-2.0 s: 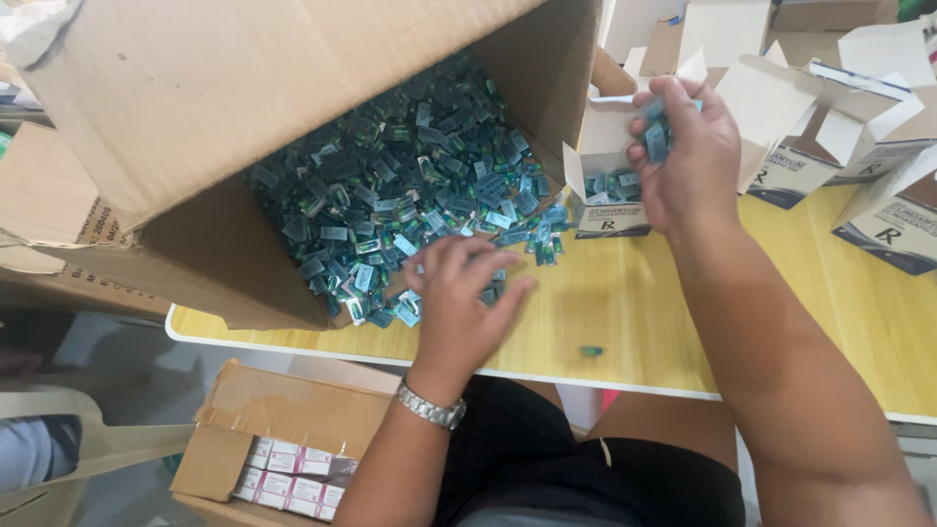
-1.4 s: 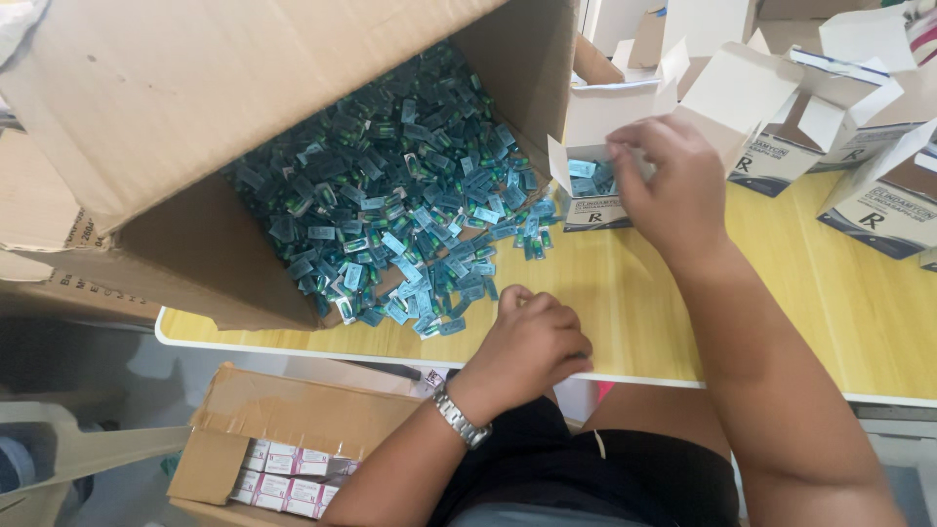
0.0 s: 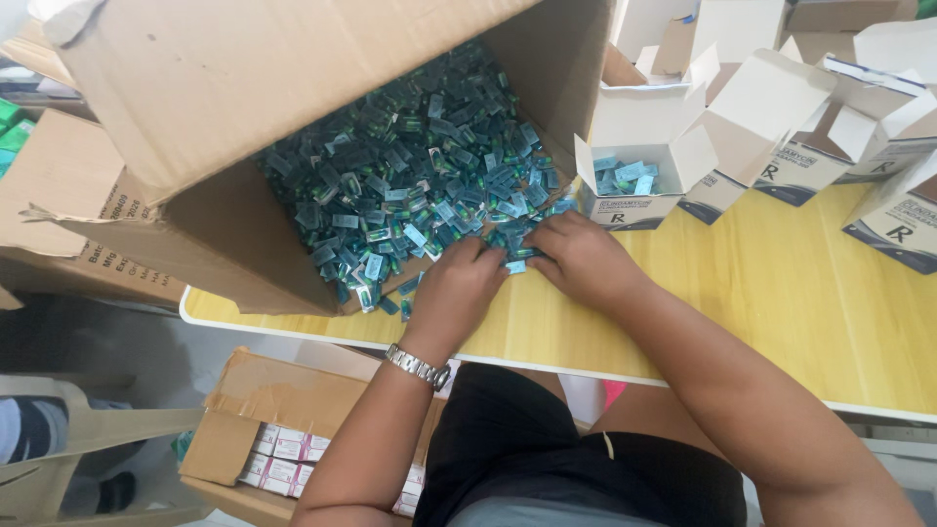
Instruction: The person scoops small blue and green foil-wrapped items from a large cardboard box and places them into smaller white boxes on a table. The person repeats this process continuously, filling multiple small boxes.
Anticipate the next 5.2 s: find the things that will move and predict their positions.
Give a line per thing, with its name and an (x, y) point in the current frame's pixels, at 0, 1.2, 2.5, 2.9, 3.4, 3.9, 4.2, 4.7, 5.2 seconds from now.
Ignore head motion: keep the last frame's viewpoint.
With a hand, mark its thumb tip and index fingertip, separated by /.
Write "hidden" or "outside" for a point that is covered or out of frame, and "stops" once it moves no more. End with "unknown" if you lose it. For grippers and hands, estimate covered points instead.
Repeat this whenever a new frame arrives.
handful of blue-green foil packets: hidden (553, 239) (577, 249) (576, 254) (586, 263) (549, 264) (597, 239) (567, 272) (585, 243)
left hand: (506, 275)/(502, 259) (524, 243)/(521, 227) (517, 253)/(519, 242) (515, 248)/(517, 241) (526, 262)/(527, 252) (518, 268)/(518, 265) (529, 287)/(516, 283) (535, 251)/(527, 245) (526, 270)/(510, 258)
right hand: (531, 265)/(528, 244) (567, 225)/(560, 225) (546, 260)/(555, 259) (555, 266)/(561, 258) (566, 243)/(565, 249) (542, 275)/(542, 261) (589, 223)/(583, 222) (555, 236)/(541, 256) (582, 207)/(569, 226)

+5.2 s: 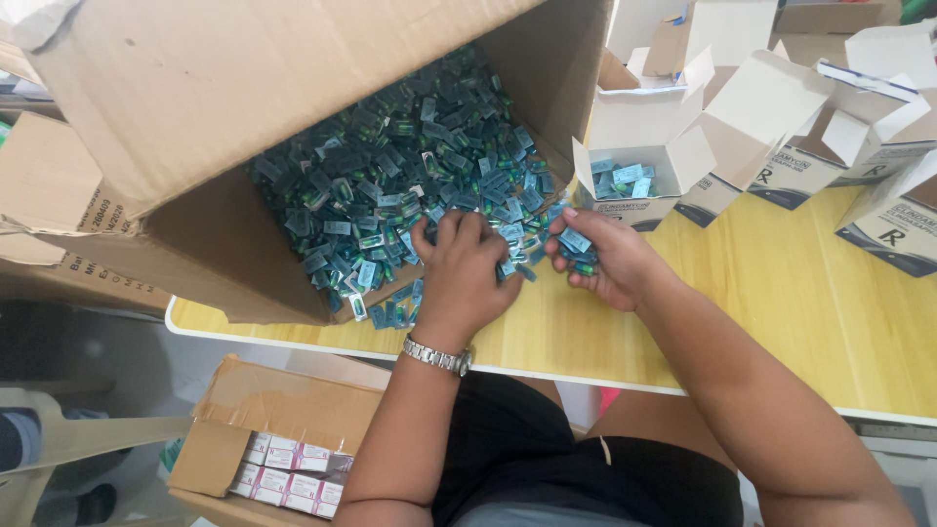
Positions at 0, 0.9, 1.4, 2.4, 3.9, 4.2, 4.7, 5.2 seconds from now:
handful of blue-green foil packets: (577, 249) (578, 251) (570, 262) (581, 259) (634, 189) (633, 183) (631, 171) (631, 171)
left hand: (518, 278)/(501, 266) (512, 272)/(518, 257) (525, 278)/(523, 272) (544, 282)/(537, 272) (536, 252)/(520, 251) (524, 246)/(513, 250) (503, 235)/(495, 238) (497, 238)/(487, 240)
right hand: (573, 212)/(560, 232) (569, 219)/(560, 225) (560, 227)/(550, 229) (560, 230)/(553, 232) (605, 176)/(597, 172) (613, 137)/(620, 121) (547, 183)/(534, 163) (484, 199)/(490, 178)

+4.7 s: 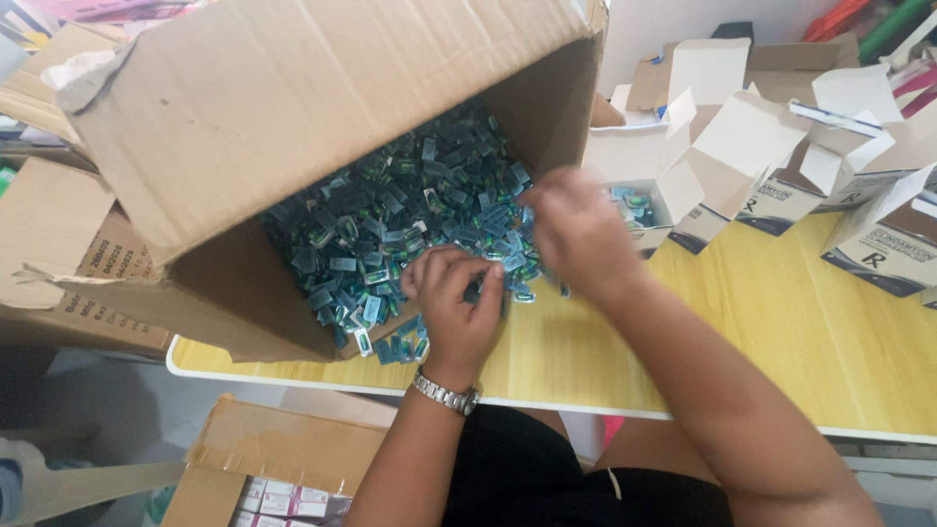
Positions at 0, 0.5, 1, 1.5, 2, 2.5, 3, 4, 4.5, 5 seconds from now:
handful of blue-green foil packets: hidden hidden (498, 228) (526, 261) (512, 256) (497, 254) (491, 259) (504, 262) (498, 264) (497, 263)
left hand: (502, 270)/(494, 273) (496, 273)/(487, 275) (496, 250)/(476, 220) (511, 223)/(534, 215) (484, 235)/(508, 216) (467, 239)/(492, 217) (463, 242)/(488, 219) (472, 245)/(499, 229) stops
right hand: (541, 220)/(528, 202) (480, 234)/(485, 215) (494, 223)/(502, 211) (507, 270)/(515, 240) (534, 290)/(541, 254) (527, 261)/(526, 237) (521, 279)/(536, 242) (524, 281)/(539, 251) (524, 269)/(536, 253) (522, 274)/(521, 262)

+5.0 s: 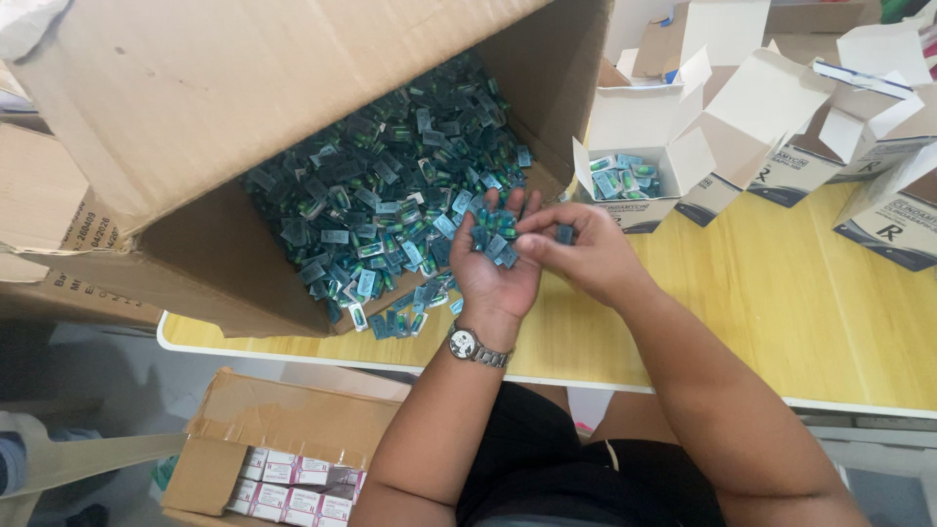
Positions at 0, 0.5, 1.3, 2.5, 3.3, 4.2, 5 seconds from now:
handful of blue-green foil packets: (495, 234) (499, 235) (504, 236) (504, 242) (501, 244) (508, 241) (514, 240)
left hand: (468, 214)/(495, 196) (477, 214)/(504, 194) (471, 219)/(501, 197) (480, 215)/(512, 208) (473, 221)/(501, 206) stops
right hand: (521, 246)/(521, 232) (513, 260)/(520, 235) (551, 213)/(538, 222) (528, 232)/(535, 221) (563, 215)/(572, 210) (521, 266)/(527, 241) (536, 240)/(545, 242)

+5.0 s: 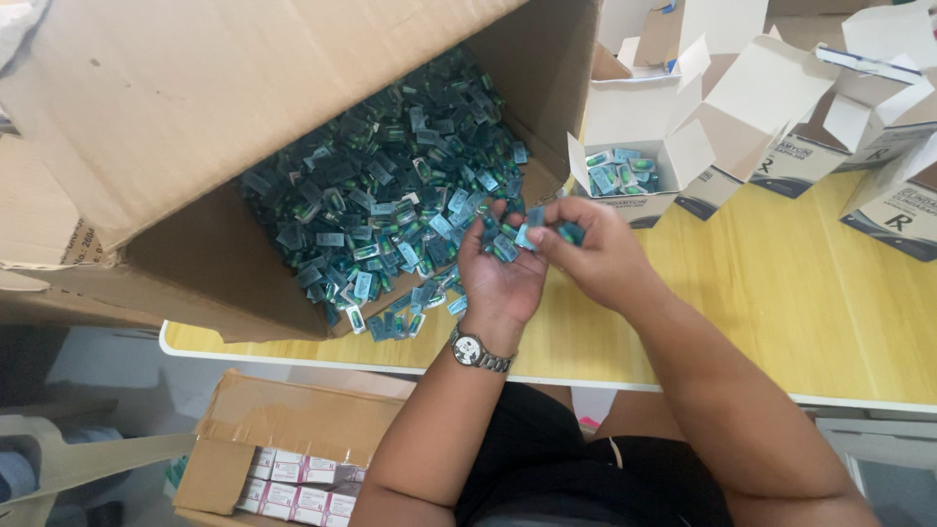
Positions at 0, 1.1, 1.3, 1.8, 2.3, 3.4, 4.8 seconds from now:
white Rx medicine box: (625, 187) (625, 187) (625, 187) (643, 188) (644, 188) (661, 206) outside
handful of blue-green foil packets: (511, 237) (630, 169) (630, 169) (630, 169) (646, 174) hidden hidden
left hand: (480, 217)/(498, 209) (553, 256)/(549, 253) (573, 253)/(555, 227) (624, 230)/(613, 168) (606, 219)/(615, 193) (621, 226)/(625, 198) (641, 207)/(635, 202)
right hand: (533, 237)/(543, 238) (638, 131)/(651, 127) (727, 108)/(750, 114) (706, 149)/(697, 134) (675, 162)/(713, 108) (655, 235)/(671, 207) outside

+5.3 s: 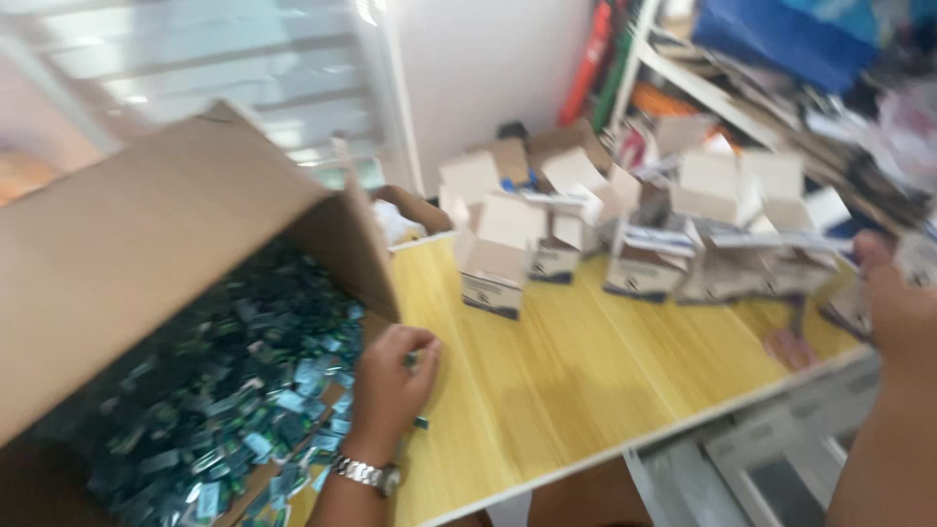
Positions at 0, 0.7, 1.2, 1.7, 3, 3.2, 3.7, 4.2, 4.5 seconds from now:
white Rx medicine box: (493, 278) (457, 293) (445, 302) stops
handful of blue-green foil packets: hidden hidden hidden hidden (377, 338) (374, 360) (385, 373) (381, 346) (379, 347)
left hand: (434, 343)/(430, 340) (408, 345)/(404, 346) (408, 352)/(392, 323) (435, 344)/(424, 321) (353, 329)/(389, 312) (359, 350)/(399, 321) (375, 347)/(393, 334) (371, 316)/(394, 312) (370, 309)/(385, 306)
right hand: (854, 248)/(879, 238) (465, 310)/(462, 296) (324, 362)/(318, 337) (263, 404)/(229, 344) (377, 367)/(367, 345) (387, 386)/(370, 363) (389, 385)/(372, 371) (375, 357)/(359, 333) (371, 336)/(362, 326)

